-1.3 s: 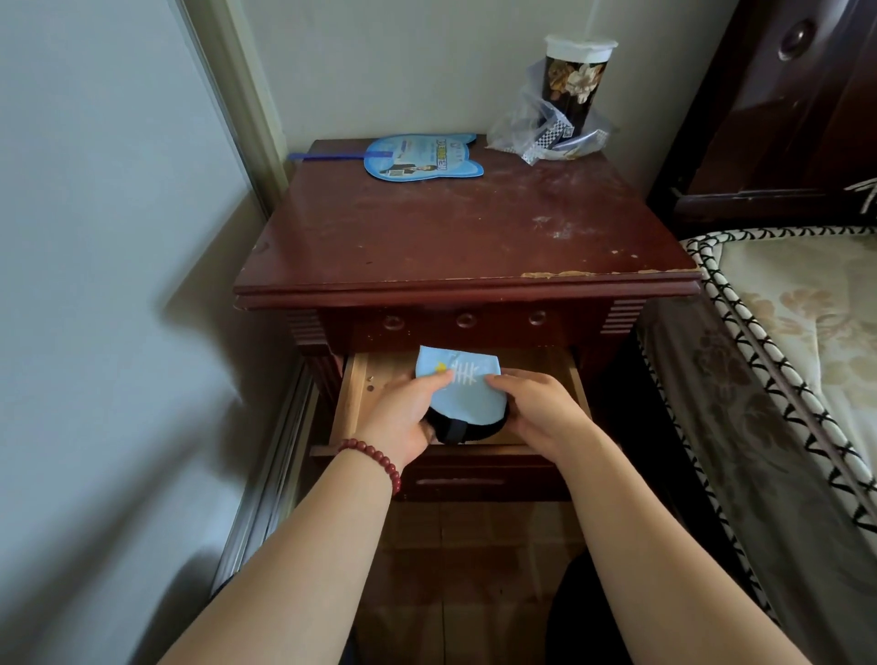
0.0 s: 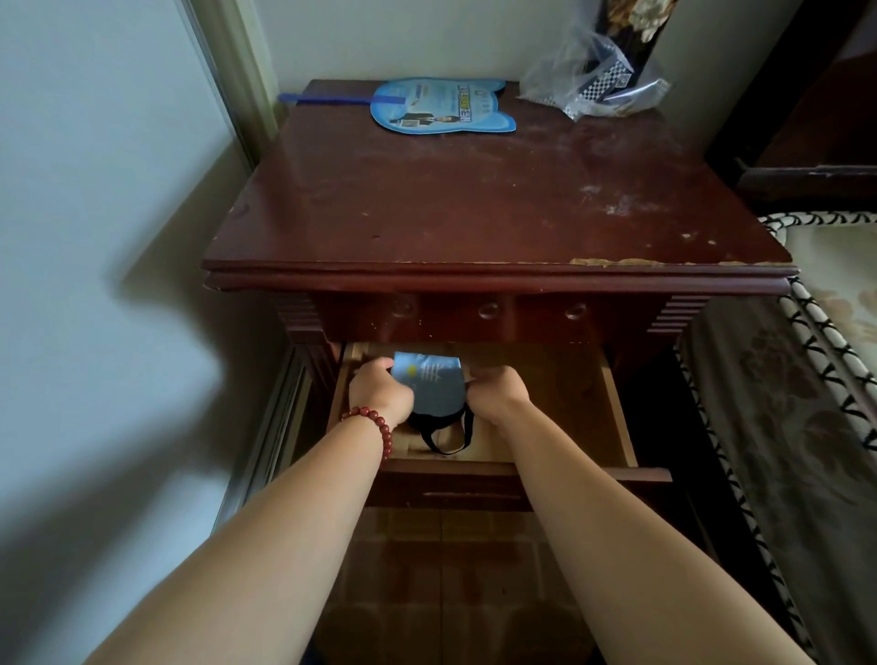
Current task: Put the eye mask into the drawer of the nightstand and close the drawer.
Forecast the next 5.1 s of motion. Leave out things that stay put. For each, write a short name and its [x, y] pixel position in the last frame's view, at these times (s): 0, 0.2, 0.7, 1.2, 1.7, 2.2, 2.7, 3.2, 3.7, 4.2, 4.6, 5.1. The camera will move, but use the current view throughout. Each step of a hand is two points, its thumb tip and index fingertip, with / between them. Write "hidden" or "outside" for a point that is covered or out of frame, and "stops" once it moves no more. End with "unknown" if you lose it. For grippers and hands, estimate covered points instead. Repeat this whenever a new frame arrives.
light blue eye mask with black strap: [433, 391] [432, 391] [429, 390] [428, 393] [419, 389] [402, 386] [406, 387] [403, 387] [408, 390] [413, 392] [427, 397] [399, 392]
left hand: [394, 391]/[388, 357] [395, 396]/[389, 364] [408, 398]/[403, 366] [404, 396]/[409, 362] [414, 420]/[422, 412] [399, 416]/[406, 403] [396, 394]/[399, 367] [397, 403]/[402, 388] [394, 399]/[399, 373] [389, 379]/[397, 354] [430, 389]/[443, 368] [482, 454]/[487, 434]
right hand: [473, 392]/[471, 373] [466, 397]/[454, 383] [465, 407]/[444, 398] [457, 391]/[462, 364] [450, 407]/[441, 388] [441, 424]/[418, 400] [449, 404]/[436, 375] [448, 411]/[427, 391] [446, 397]/[432, 375] [462, 391]/[449, 362] [464, 392]/[456, 367] [466, 466]/[472, 437]

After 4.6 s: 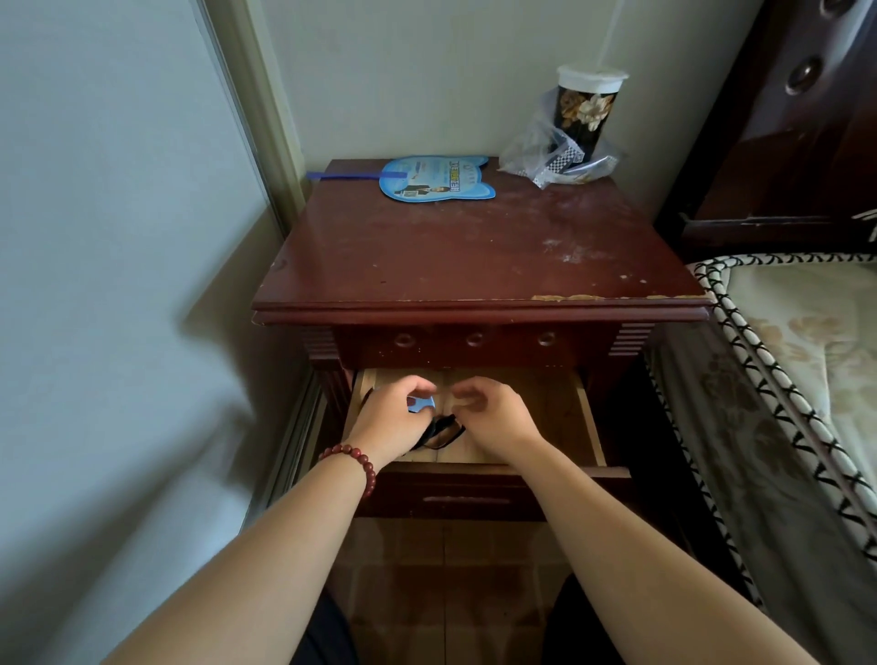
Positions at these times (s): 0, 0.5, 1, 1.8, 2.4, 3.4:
light blue eye mask with black strap: [425, 410] [401, 404] [401, 404] hidden hidden hidden
wooden nightstand drawer: [470, 481] [470, 481] [471, 484] [468, 423] [464, 399] [465, 392]
left hand: [427, 405]/[438, 387] [469, 453]/[472, 437] [463, 479]/[469, 450] [458, 410]/[461, 405] [450, 385]/[448, 388] [446, 414]/[444, 374]
right hand: [456, 408]/[450, 387] [457, 465]/[463, 443] [461, 470]/[462, 462] [468, 408]/[465, 396] [469, 381]/[485, 383] [479, 397]/[491, 377]

